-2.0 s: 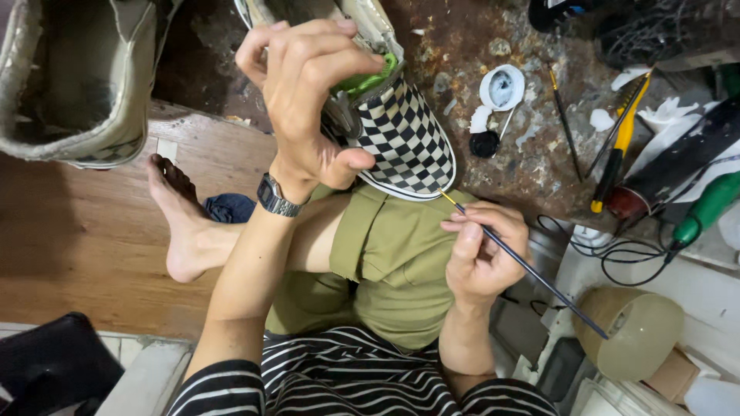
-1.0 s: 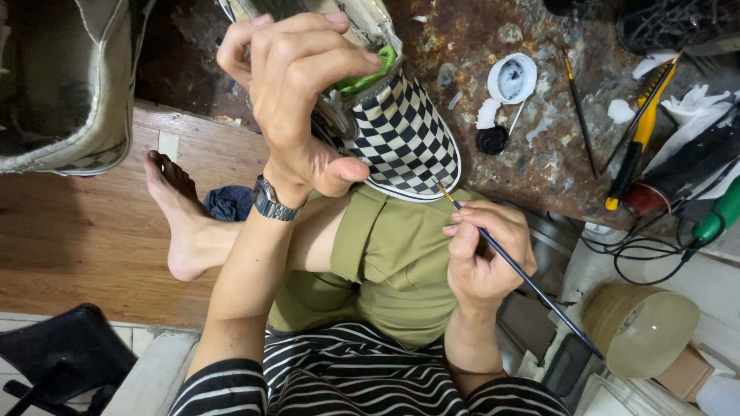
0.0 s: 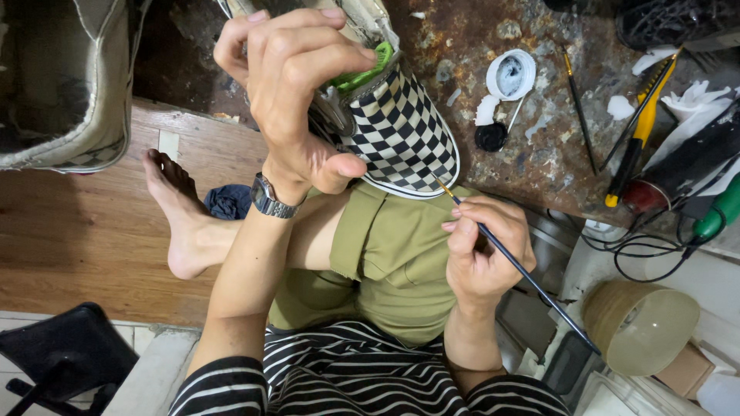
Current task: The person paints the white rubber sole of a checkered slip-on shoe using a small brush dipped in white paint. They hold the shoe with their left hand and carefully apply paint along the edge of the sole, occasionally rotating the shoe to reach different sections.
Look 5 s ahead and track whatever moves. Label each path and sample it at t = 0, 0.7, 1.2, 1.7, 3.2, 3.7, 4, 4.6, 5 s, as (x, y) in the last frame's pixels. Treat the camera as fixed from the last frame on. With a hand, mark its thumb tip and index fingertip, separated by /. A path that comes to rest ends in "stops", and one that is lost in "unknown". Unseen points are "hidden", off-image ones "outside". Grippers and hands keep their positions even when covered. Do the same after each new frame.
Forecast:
right hand: (470, 213)/(470, 207) (469, 214)/(470, 208) (470, 215)/(469, 208) (464, 221)/(464, 213) (467, 214)/(467, 207) (463, 218)/(464, 208) (471, 212)/(470, 207) (459, 221)/(457, 213) (456, 223)/(454, 212)

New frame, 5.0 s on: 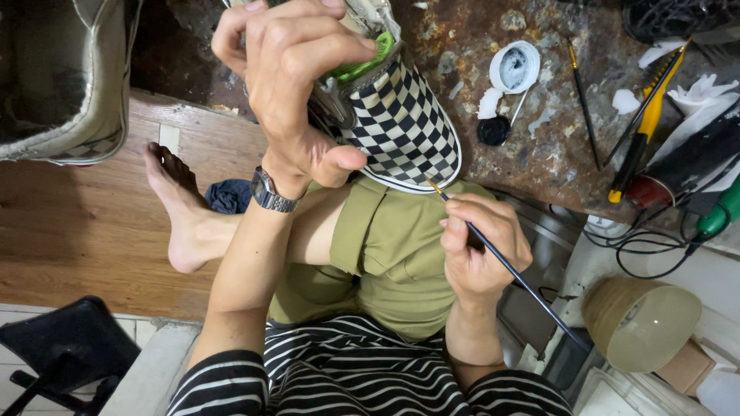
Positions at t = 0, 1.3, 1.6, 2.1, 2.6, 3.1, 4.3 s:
thin dark blue paintbrush: (509, 266) (509, 262) (508, 261) (512, 265) (574, 269) (617, 184) (518, 230)
checkered slip-on shoe with green stuffing: (372, 87) (369, 87) (369, 88) (370, 88) (379, 90) (385, 113) (367, 126)
left hand: (342, 172)/(367, 52) (341, 173)/(367, 51) (340, 173)/(366, 51) (343, 173)/(368, 51) (350, 174)/(367, 51) (352, 189)/(367, 56) (389, 174)/(411, 92)
right hand: (457, 217)/(456, 206) (459, 212)/(458, 204) (458, 214)/(457, 204) (459, 214)/(459, 208) (536, 225)/(529, 214) (560, 158)/(536, 153) (501, 213)/(494, 195)

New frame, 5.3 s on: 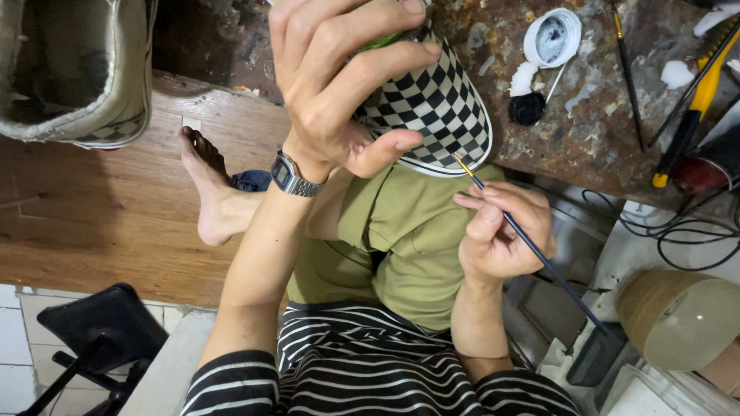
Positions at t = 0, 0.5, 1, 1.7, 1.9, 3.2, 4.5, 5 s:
thin dark blue paintbrush: (531, 245) (529, 244) (527, 243) (528, 243) (531, 243) (530, 243) outside outside
checkered slip-on shoe with green stuffing: (399, 72) (400, 72) (401, 72) (403, 71) (403, 71) (405, 69) (382, 134) (404, 114)
left hand: (410, 145)/(432, 49) (407, 144)/(429, 53) (408, 144)/(429, 53) (405, 145)/(429, 53) (407, 145)/(427, 53) (407, 145)/(428, 53) (369, 180)/(357, 45) (398, 163)/(363, 16)
right hand: (499, 200)/(496, 189) (496, 201)/(491, 188) (493, 200)/(490, 188) (494, 199)/(490, 188) (501, 195)/(493, 186) (497, 198)/(490, 187) outside unknown

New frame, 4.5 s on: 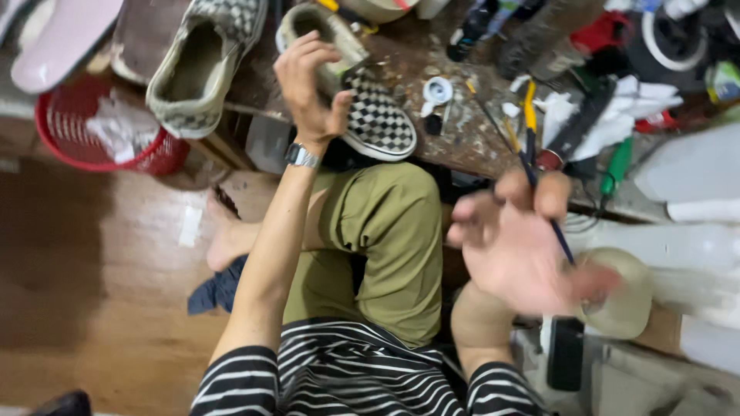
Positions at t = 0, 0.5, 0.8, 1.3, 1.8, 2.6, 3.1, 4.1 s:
thin dark blue paintbrush: (548, 214) (554, 176) (557, 158) (561, 133) (519, 115) (492, 114) (493, 124) (456, 184)
left hand: (344, 95)/(338, 59) (358, 103)/(339, 55) (360, 103)/(340, 56) (343, 107)/(333, 69) (350, 96)/(341, 63) (347, 91)/(338, 67) stops

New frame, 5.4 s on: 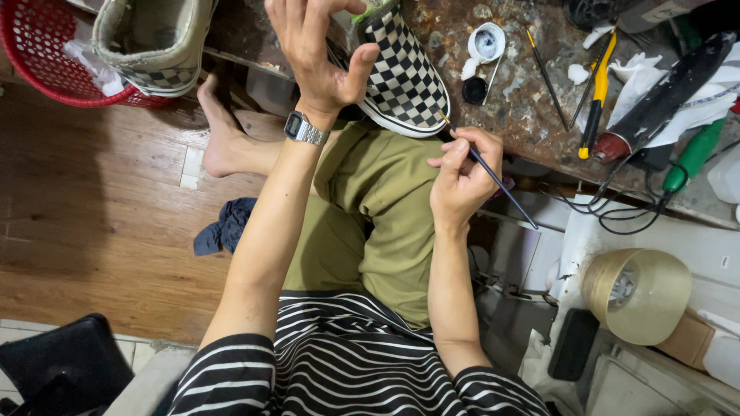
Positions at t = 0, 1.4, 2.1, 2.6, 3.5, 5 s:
thin dark blue paintbrush: (489, 171) (487, 169) (488, 171) (487, 171) (489, 172) (535, 132)
right hand: (467, 141)/(463, 134) (466, 140)/(460, 134) (463, 141)/(459, 135) (466, 141)/(460, 134) (464, 141)/(458, 136) (512, 109)/(506, 106)

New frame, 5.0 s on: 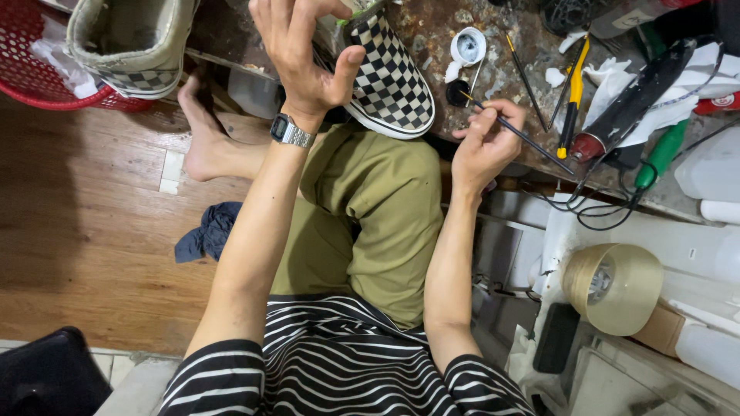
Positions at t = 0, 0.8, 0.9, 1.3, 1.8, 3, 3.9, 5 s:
thin dark blue paintbrush: (517, 133) (483, 170) stops
checkered slip-on shoe with green stuffing: (364, 42) (367, 44) (367, 44) (366, 45) (365, 45) (364, 45) (345, 48) (350, 47)
left hand: (354, 55)/(340, 22) (356, 51)/(337, 26) (356, 51)/(337, 25) (356, 50)/(325, 5) (355, 51)/outside (354, 50)/outside (344, 53)/(330, 27) (345, 54)/(334, 26)
right hand: (495, 110)/(489, 108) (459, 145)/(455, 139) (459, 143)/(455, 138) (458, 143)/(454, 136) stops

